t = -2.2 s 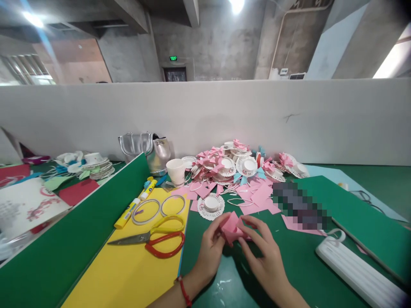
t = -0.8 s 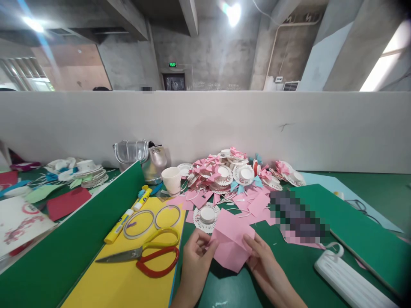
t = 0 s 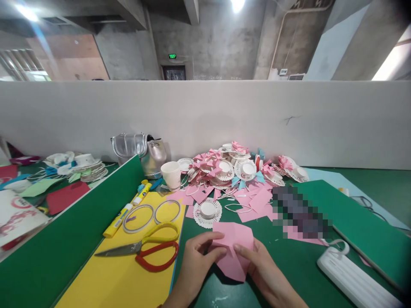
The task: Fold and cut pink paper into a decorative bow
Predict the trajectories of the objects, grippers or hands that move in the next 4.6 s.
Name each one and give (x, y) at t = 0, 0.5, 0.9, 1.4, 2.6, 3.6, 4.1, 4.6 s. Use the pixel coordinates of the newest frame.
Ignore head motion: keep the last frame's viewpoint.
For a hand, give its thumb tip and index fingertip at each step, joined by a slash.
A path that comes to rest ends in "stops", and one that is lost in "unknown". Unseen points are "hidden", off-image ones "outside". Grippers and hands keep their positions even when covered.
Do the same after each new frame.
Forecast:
left hand: (224, 250)/(225, 237) (222, 246)/(224, 248) (227, 253)/(229, 257) (220, 253)/(230, 251) (217, 256)/(231, 249) (224, 250)/(233, 253) (222, 250)/(230, 252) (225, 246)/(228, 251)
right hand: (236, 244)/(229, 231) (236, 246)/(229, 232) (233, 252)/(230, 241) (236, 245)/(237, 225) (235, 248)/(231, 233) (235, 255)/(229, 253) (234, 253)/(228, 252) (233, 249)/(231, 251)

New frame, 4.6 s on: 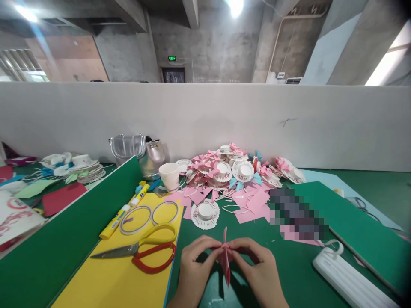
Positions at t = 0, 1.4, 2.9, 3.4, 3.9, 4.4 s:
left hand: (221, 247)/(225, 252) (219, 246)/(221, 258) (224, 257)/(230, 265) (219, 259)/(228, 261) (220, 258)/(223, 257) (219, 262)/(224, 259)
right hand: (229, 250)/(227, 251) (230, 247)/(229, 256) (237, 257)/(230, 265) (234, 261)/(226, 260) (230, 260)/(226, 257) (230, 264)/(227, 258)

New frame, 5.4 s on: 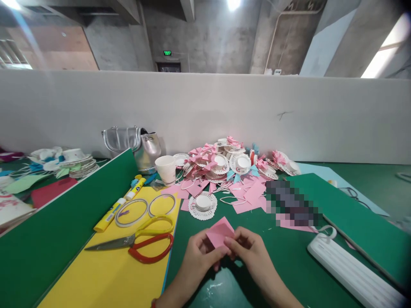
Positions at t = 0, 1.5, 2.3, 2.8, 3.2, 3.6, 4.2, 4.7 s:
folded pink paper square: (220, 234) (225, 224) (225, 223) (226, 226) (227, 224) (229, 225) stops
left hand: (230, 244)/(225, 247) (229, 232)/(230, 234) (221, 226)/(219, 238) (221, 228)/(221, 245) (224, 230)/(223, 246) (228, 235)/(228, 247) (225, 236)/(226, 252) (227, 237)/(226, 252)
right hand: (222, 240)/(230, 251) (230, 231)/(237, 233) (230, 237)/(226, 237) (231, 237)/(227, 235) (231, 233)/(230, 240) (231, 231)/(231, 236) (228, 236)/(230, 240) (227, 237)/(229, 242)

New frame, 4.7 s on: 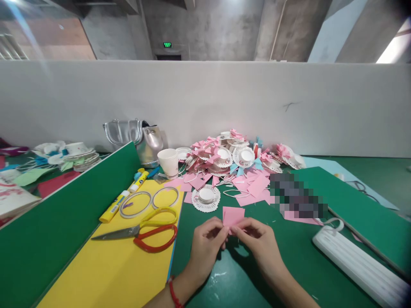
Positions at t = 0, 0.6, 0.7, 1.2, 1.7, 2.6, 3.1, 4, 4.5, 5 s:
folded pink paper square: (233, 219) (231, 219) (231, 219) (230, 221) (226, 221) (223, 216) (228, 219) (221, 219) (233, 233) (232, 243)
left hand: (231, 227)/(230, 242) (228, 227)/(227, 240) (226, 227)/(226, 240) (224, 229)/(224, 239) (224, 228)/(223, 235) (222, 223)/(221, 233) (227, 224)/(226, 235) (221, 228)/(221, 232) (228, 228)/(225, 234) (229, 226)/(226, 240)
right hand: (231, 228)/(233, 233) (230, 228)/(232, 233) (230, 228)/(231, 232) (230, 227)/(244, 228) (246, 208)/(253, 209) (276, 187)/(285, 175) (227, 225)/(228, 238) (242, 220)/(244, 226) (232, 228)/(229, 228) (231, 229)/(231, 232)

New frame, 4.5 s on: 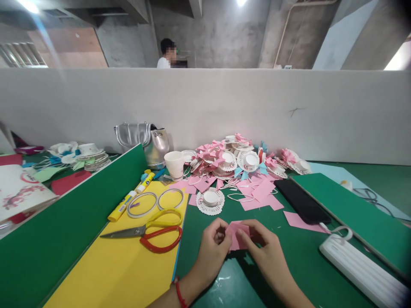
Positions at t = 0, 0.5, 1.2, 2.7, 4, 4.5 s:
folded pink paper square: (238, 236) (238, 246) (234, 247) (240, 244) (238, 248) (238, 236)
left hand: (233, 231)/(230, 237) (235, 229)/(232, 242) (233, 229)/(232, 241) (239, 231)/(240, 242) (237, 232)/(234, 242) (234, 227)/(232, 237)
right hand: (238, 231)/(235, 231) (236, 232)/(236, 235) (240, 243)/(232, 243) (238, 232)/(239, 235) (237, 236)/(238, 239) (241, 225)/(242, 236)

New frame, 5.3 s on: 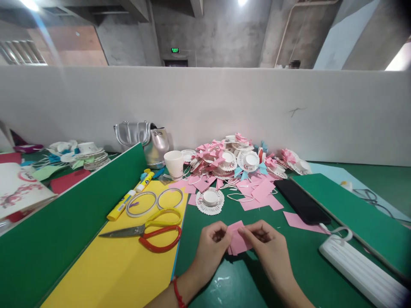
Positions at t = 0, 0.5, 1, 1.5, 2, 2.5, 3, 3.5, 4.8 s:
folded pink paper square: (238, 239) (237, 238) (240, 245) (238, 245) (238, 242) (236, 223) (233, 222) (235, 221) (235, 224)
left hand: (233, 233)/(230, 244) (232, 232)/(230, 243) (239, 233)/(235, 247) (234, 234)/(235, 248) (235, 231)/(233, 245) (238, 238)/(236, 232) (236, 236)/(235, 231) (233, 233)/(233, 231) (230, 234)/(228, 237)
right hand: (239, 229)/(244, 235) (240, 228)/(245, 228) (237, 230)/(236, 238) (237, 236)/(237, 242) (239, 231)/(239, 234) (245, 234)/(236, 235) (239, 235)/(236, 229) (239, 233)/(237, 236) (235, 233)/(240, 240)

